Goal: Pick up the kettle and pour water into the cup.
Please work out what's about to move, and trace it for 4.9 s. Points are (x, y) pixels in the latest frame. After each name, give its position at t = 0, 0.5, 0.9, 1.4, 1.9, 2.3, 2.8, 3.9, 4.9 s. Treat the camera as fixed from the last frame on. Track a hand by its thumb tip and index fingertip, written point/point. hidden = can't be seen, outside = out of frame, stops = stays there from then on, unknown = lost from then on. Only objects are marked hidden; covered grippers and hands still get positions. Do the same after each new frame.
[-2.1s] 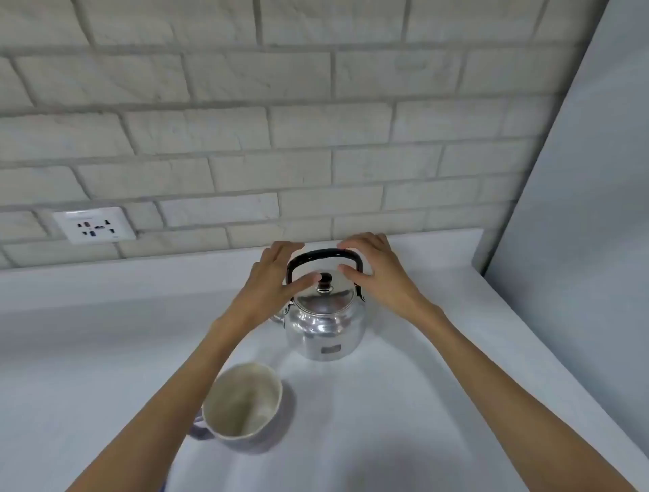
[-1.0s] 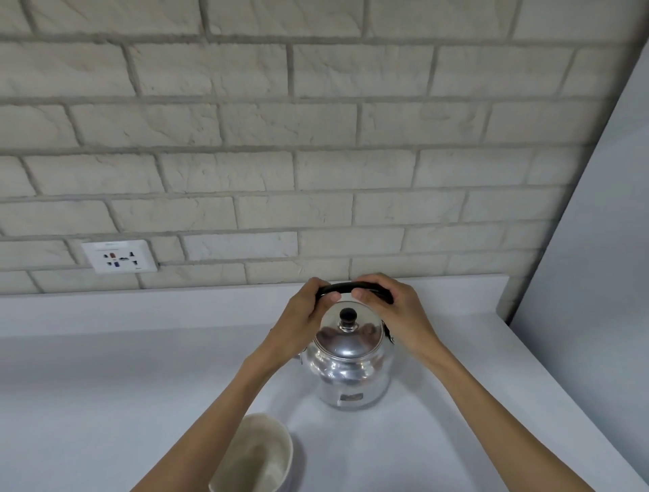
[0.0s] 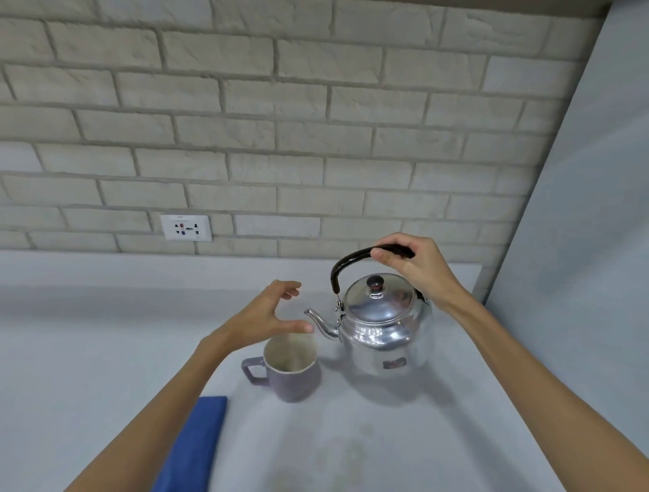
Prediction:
silver kettle with black handle: (382, 326) (389, 345) (395, 346) (396, 342) (399, 338) (403, 338) (406, 338) (410, 329) (398, 344)
left hand: (314, 326)/(303, 284) (301, 386)/(286, 328) (302, 384)/(288, 330) (301, 384)/(288, 329) (301, 383)/(288, 330) (301, 383)/(287, 329) (301, 384)/(287, 329) (301, 383)/(287, 329) (303, 384)/(284, 324)
right hand: (371, 253)/(370, 247) (364, 273)/(362, 269) (359, 280)/(358, 276) (355, 278)/(353, 272) (355, 276)/(354, 271) (357, 277)/(355, 272) (357, 276)/(355, 270) (353, 272)/(352, 268) (367, 273)/(364, 267)

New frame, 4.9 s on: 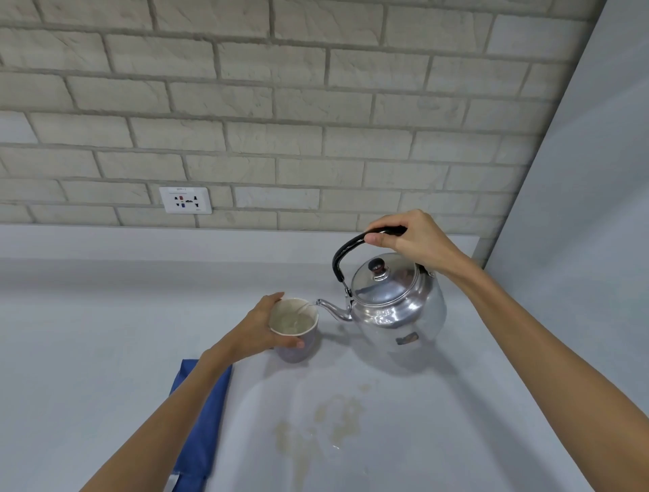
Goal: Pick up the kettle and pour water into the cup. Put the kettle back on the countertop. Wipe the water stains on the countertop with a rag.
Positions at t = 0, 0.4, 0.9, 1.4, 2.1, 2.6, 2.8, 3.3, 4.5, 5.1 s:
silver kettle with black handle: (394, 305) (385, 298) (373, 307) (361, 300) (355, 285) stops
folded blue rag: (200, 426) (200, 426) (200, 426) (200, 426) (200, 426) (200, 426) (200, 426) (200, 426) (266, 437) (270, 462)
left hand: (304, 345)/(285, 292) (301, 283)/(286, 253) (359, 248)/(356, 244) (349, 241)/(349, 258) (345, 230)/(346, 244) (325, 234)/(320, 231) (298, 266)/(300, 262) (206, 382)/(216, 377) (266, 455)/(267, 459) (226, 403)/(227, 398)
right hand: (365, 238)/(362, 233) (384, 224)/(383, 221) (382, 242)/(379, 244) (370, 247)/(368, 247) (363, 234)/(361, 234) (352, 229)/(360, 208) (325, 253)/(328, 239) (242, 366)/(238, 367) (286, 373)/(285, 374) (250, 419)/(256, 388)

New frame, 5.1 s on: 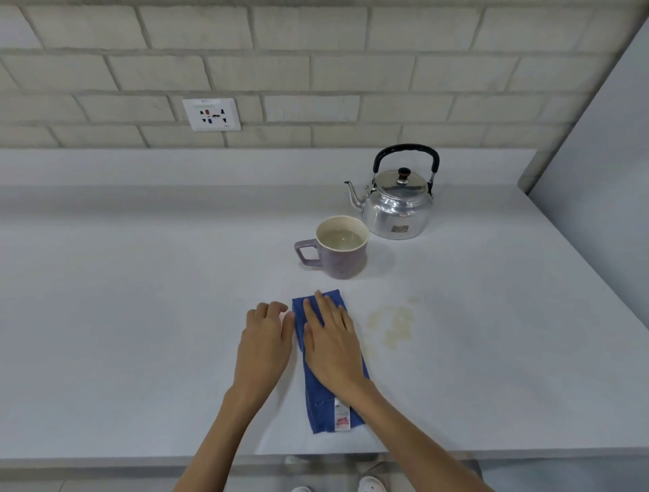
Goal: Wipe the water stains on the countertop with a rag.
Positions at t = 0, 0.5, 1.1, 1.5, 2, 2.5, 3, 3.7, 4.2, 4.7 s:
folded blue rag: (331, 360) (406, 385) (373, 384) (451, 358) (378, 339) (426, 383) (342, 347) (345, 361) (271, 353) (246, 347)
left hand: (287, 311)/(286, 308) (309, 318)/(296, 292) (309, 322)/(296, 294) (309, 322)/(297, 294) (309, 321)/(297, 293) (308, 322)/(297, 295) (295, 320)/(295, 301) (275, 318)/(278, 307) (254, 364)/(231, 343) (220, 367)/(210, 346)
right hand: (308, 326)/(310, 300) (386, 346)/(376, 318) (342, 353)/(338, 320) (421, 323)/(421, 294) (352, 307)/(349, 282) (394, 356)/(384, 322) (313, 318)/(311, 290) (318, 326)/(314, 297) (247, 292)/(256, 285) (237, 295)/(227, 291)

